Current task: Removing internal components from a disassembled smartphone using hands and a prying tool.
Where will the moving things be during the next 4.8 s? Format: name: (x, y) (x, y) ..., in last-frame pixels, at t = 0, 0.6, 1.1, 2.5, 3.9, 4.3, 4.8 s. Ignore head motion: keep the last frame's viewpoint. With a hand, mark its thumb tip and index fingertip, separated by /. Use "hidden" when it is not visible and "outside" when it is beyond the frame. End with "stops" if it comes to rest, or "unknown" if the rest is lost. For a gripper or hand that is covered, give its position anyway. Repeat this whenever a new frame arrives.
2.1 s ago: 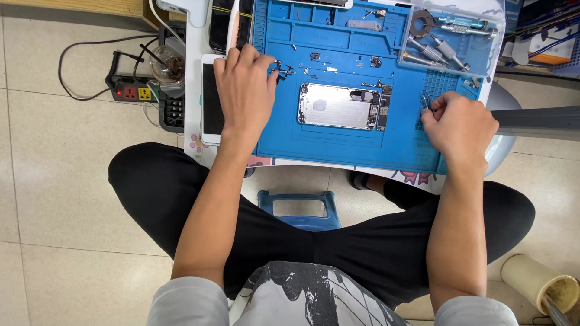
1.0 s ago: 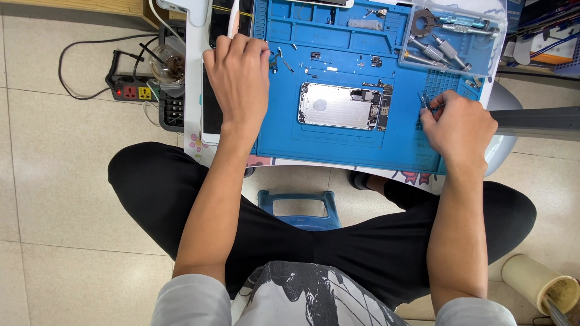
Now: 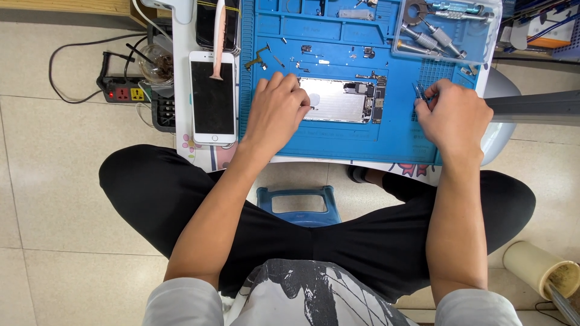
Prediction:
metal tweezers: (420, 94) (405, 90) (324, 113) (318, 117) stops
small black flex cable: (311, 108) (304, 109) (299, 113) (301, 118) stops
left hand: (308, 106)/(303, 105) (300, 119)/(300, 103) (297, 123)/(301, 110) (300, 120)/(296, 116) (300, 120)/(295, 120) stops
right hand: (422, 100)/(428, 98) (399, 86)/(397, 81) (328, 113)/(326, 111) (323, 114)/(318, 115) stops

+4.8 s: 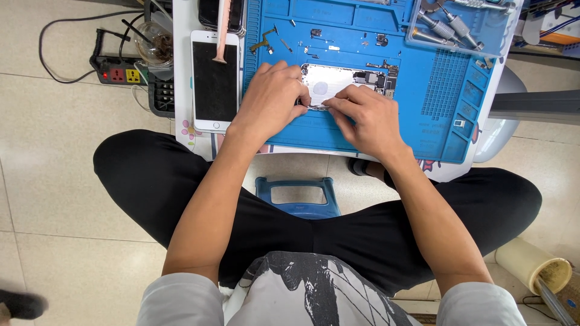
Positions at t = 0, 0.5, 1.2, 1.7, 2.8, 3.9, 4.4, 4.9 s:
right hand: (332, 105)/(329, 106) (342, 99)/(338, 99) (339, 104)/(335, 105) stops

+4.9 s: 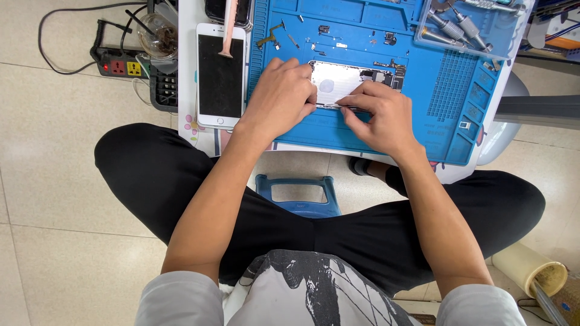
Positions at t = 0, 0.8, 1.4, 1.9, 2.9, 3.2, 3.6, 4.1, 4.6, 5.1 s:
metal tweezers: (343, 106) (343, 107) (346, 106) (346, 106) (347, 106) (346, 106) (358, 97) (442, 78) (440, 96) (452, 92)
left hand: (314, 107)/(309, 101) (315, 109)/(318, 102) (316, 109)/(319, 102) (316, 107)/(318, 101) (309, 111)/(312, 101) (309, 110)/(312, 101) (313, 89)/(311, 78) (297, 39)/(295, 31) (295, 45)/(295, 36) (300, 48)/(285, 39)
right hand: (345, 106)/(338, 103) (345, 106)/(338, 104) (348, 108)/(342, 103) (350, 106)/(342, 103) (349, 106)/(342, 103) (348, 106)/(341, 102) (359, 98)/(354, 94) (443, 82)/(444, 75) (441, 102)/(445, 99) (438, 86)/(456, 85)

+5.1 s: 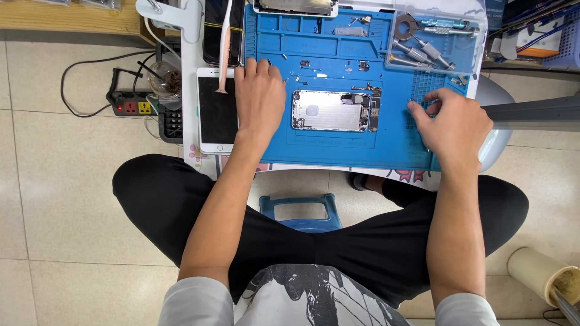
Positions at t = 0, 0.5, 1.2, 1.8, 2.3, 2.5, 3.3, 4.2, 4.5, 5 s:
metal tweezers: (422, 107) hidden hidden (416, 124) stops
thin metal bracket strip: hidden hidden (293, 95) (336, 116) (337, 111) (336, 112) (335, 119) (336, 118) (334, 123) (339, 117)
left hand: (285, 80)/(271, 74) (271, 79)/(272, 79) (300, 95)/(301, 94) (326, 118)/(329, 104) (328, 112)/(331, 98) (329, 113)/(332, 106) (333, 116)/(337, 114) (335, 118)/(341, 121) (336, 128)/(338, 133) (332, 122)/(338, 120)
right hand: (410, 102)/(426, 100) (400, 95)/(412, 95) (360, 106)/(363, 106) (345, 112)/(340, 111) (347, 111)/(344, 112) (344, 112)/(342, 115) (338, 123)/(336, 128) (343, 116)/(338, 123) (334, 120)/(331, 120) (348, 111)/(344, 114)

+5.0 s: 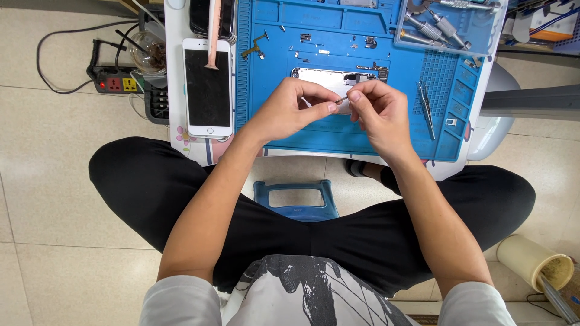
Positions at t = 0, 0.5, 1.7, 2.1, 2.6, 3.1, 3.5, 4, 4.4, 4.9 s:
thin metal bracket strip: (343, 100) (341, 99) (340, 97) (341, 97) (340, 96) (311, 107) (306, 110) stops
left hand: (335, 106)/(341, 104) (332, 103)/(338, 103) (330, 98)/(335, 99) (332, 100)/(338, 97) (329, 96)/(335, 95) (296, 108)/(297, 102) (300, 107)/(292, 109) (297, 107)/(294, 107) stops
right hand: (352, 94)/(347, 97) (350, 93)/(345, 103) (346, 95)/(340, 106) (350, 96)/(346, 99) (346, 96)/(344, 95) (323, 104)/(319, 105) (319, 108)/(314, 109) stops

